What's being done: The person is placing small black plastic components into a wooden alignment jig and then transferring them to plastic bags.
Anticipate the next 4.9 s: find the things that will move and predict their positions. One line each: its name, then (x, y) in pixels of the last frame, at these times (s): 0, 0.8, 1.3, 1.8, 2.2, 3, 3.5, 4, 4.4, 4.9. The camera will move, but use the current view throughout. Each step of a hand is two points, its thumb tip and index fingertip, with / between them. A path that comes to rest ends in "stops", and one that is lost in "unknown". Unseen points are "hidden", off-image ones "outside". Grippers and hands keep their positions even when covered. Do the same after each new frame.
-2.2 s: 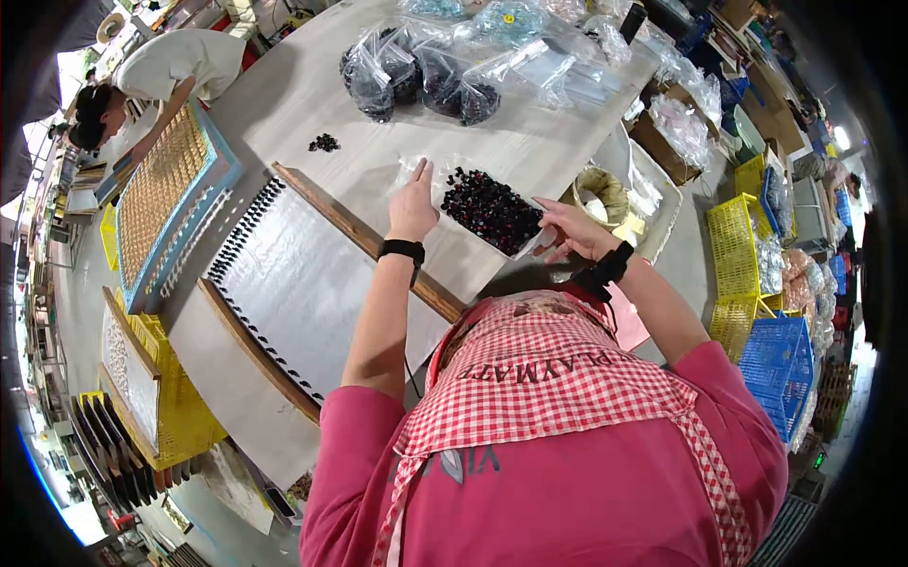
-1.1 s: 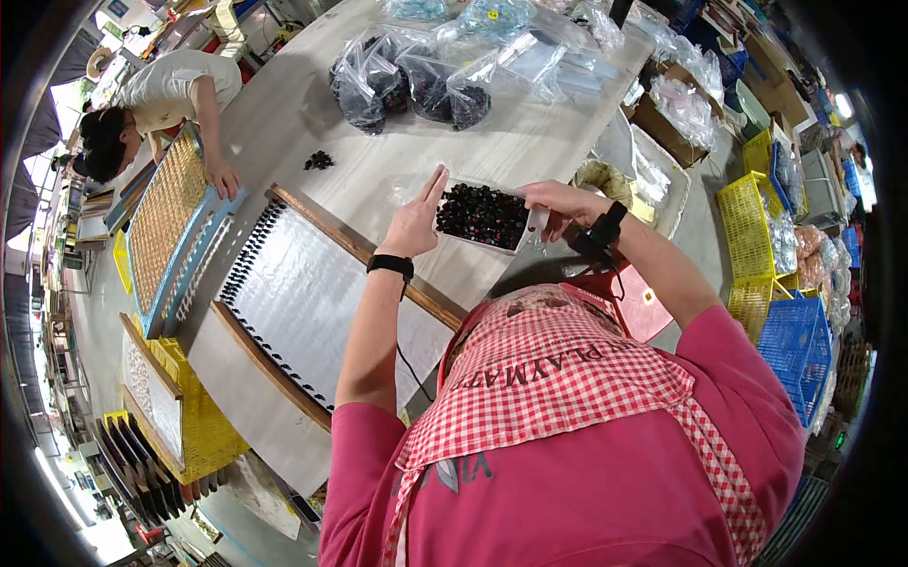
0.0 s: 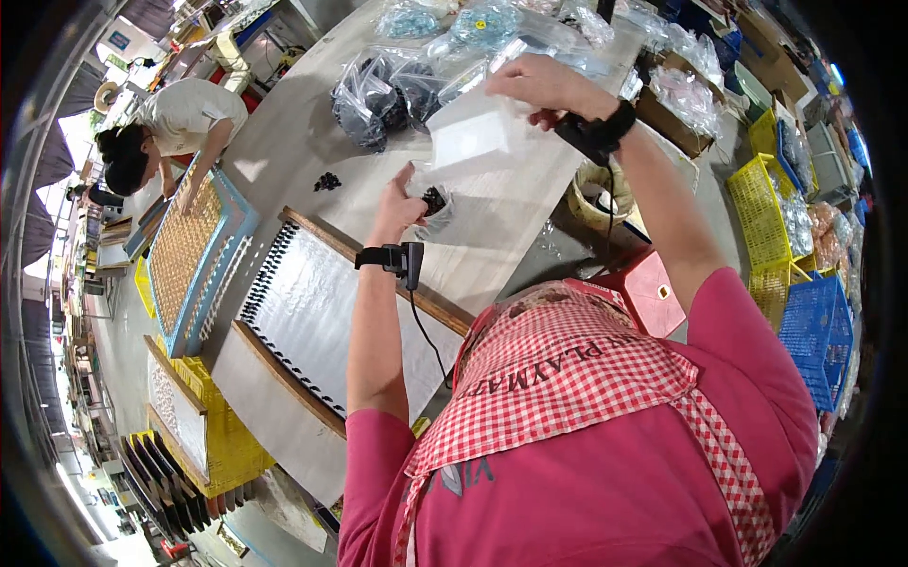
translucent white plastic scoop: (474, 137) (450, 176) (458, 178) stops
small clear zip bag: (431, 207) (454, 225) (449, 224) (457, 230) (457, 239) (460, 240) (451, 250) stops
batch of small black plastic components: (431, 204) (456, 228) (453, 232) (458, 237) (459, 246) (460, 246) (451, 256) stops
left hand: (422, 209)/(411, 168) (439, 226)/(440, 209) (431, 237)/(423, 239) (429, 246)/(421, 247) (431, 253)/(422, 252) (424, 256)/(418, 257) (414, 264)/(415, 265) (413, 272)/(410, 271) (408, 264)/(407, 265) (416, 267)/(413, 271)
right hand: (486, 88)/(506, 106) (479, 203)/(455, 200) (481, 185)/(480, 175) (492, 192)/(491, 186) (492, 196)/(492, 192) (494, 194)/(493, 192) (489, 194)/(488, 198) (477, 198)/(476, 202) stops

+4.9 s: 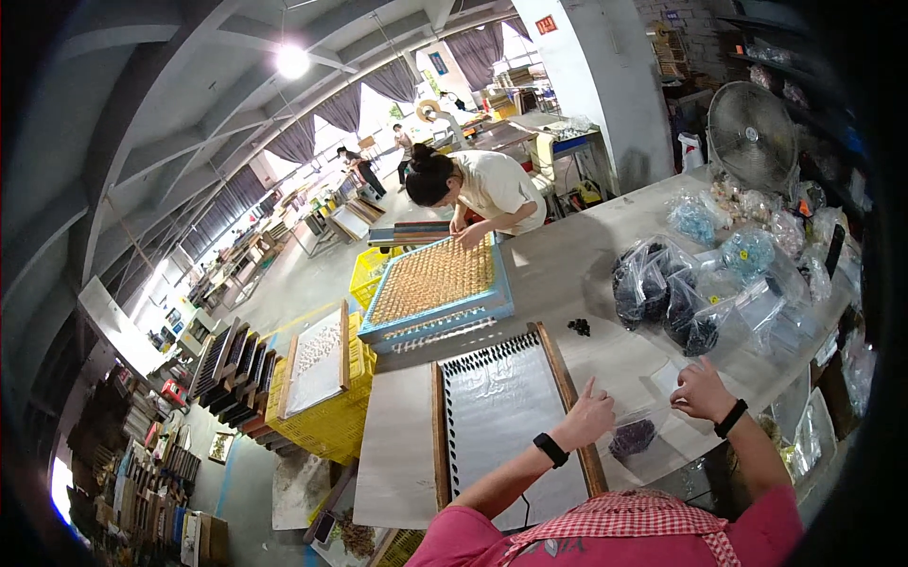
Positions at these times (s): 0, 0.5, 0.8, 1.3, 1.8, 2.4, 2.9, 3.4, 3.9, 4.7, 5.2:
small clear zip bag: (636, 434) (636, 428) (638, 431) (641, 430) (643, 427) (641, 427) (639, 425) (626, 441) (617, 433) (627, 443) (632, 442)
right hand: (677, 409)/(677, 406) (673, 402)/(673, 398) (676, 403)/(678, 400) (677, 407)/(677, 403) (678, 400)/(677, 399) (663, 394)/(662, 395) (648, 400)/(641, 394) (605, 427)/(609, 427) (615, 436)/(622, 430) (634, 439)/(637, 433) (636, 436)/(638, 430)

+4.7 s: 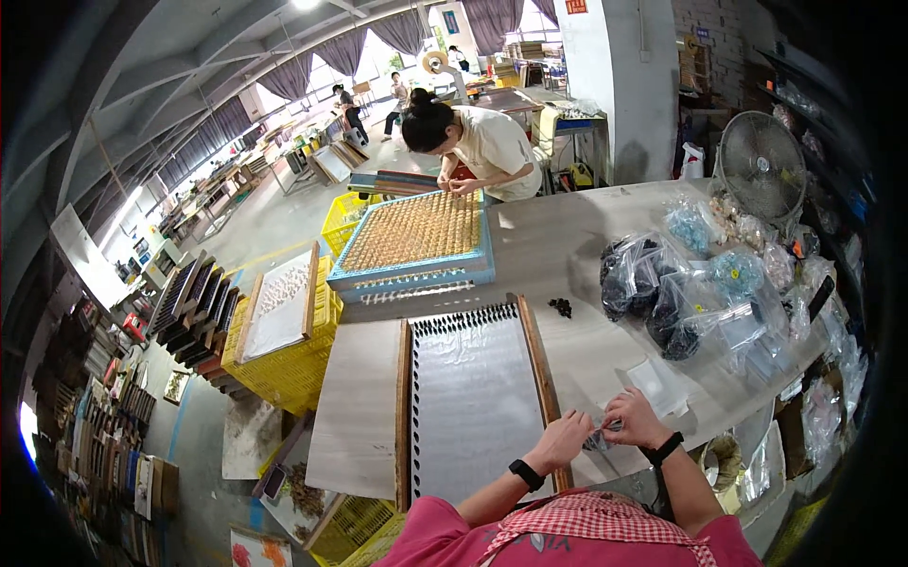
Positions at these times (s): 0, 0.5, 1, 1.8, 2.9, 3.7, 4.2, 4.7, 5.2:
small clear zip bag: (597, 438) (602, 438) (599, 439) (589, 443) (601, 441) (596, 441) (593, 445) (603, 446) (617, 439)
batch of small black plastic components: (596, 441) (600, 440) (597, 442) (588, 447) (596, 445) (591, 446) (591, 448) (602, 447) (616, 439)
left hand: (586, 432)/(584, 427) (591, 431)/(589, 421) (593, 431)/(591, 424) (585, 433)/(578, 424) (585, 433)/(578, 428) (584, 428)/(583, 421) (597, 430)/(593, 424) (570, 437)/(568, 432) (605, 432)/(607, 422)
right hand: (605, 435)/(608, 430) (606, 433)/(609, 427) (605, 431)/(608, 425) (594, 434)/(597, 429) (638, 428)/(643, 426) (623, 433)/(624, 410) (607, 434)/(606, 428) (621, 435)/(622, 432) (623, 432)/(625, 428)

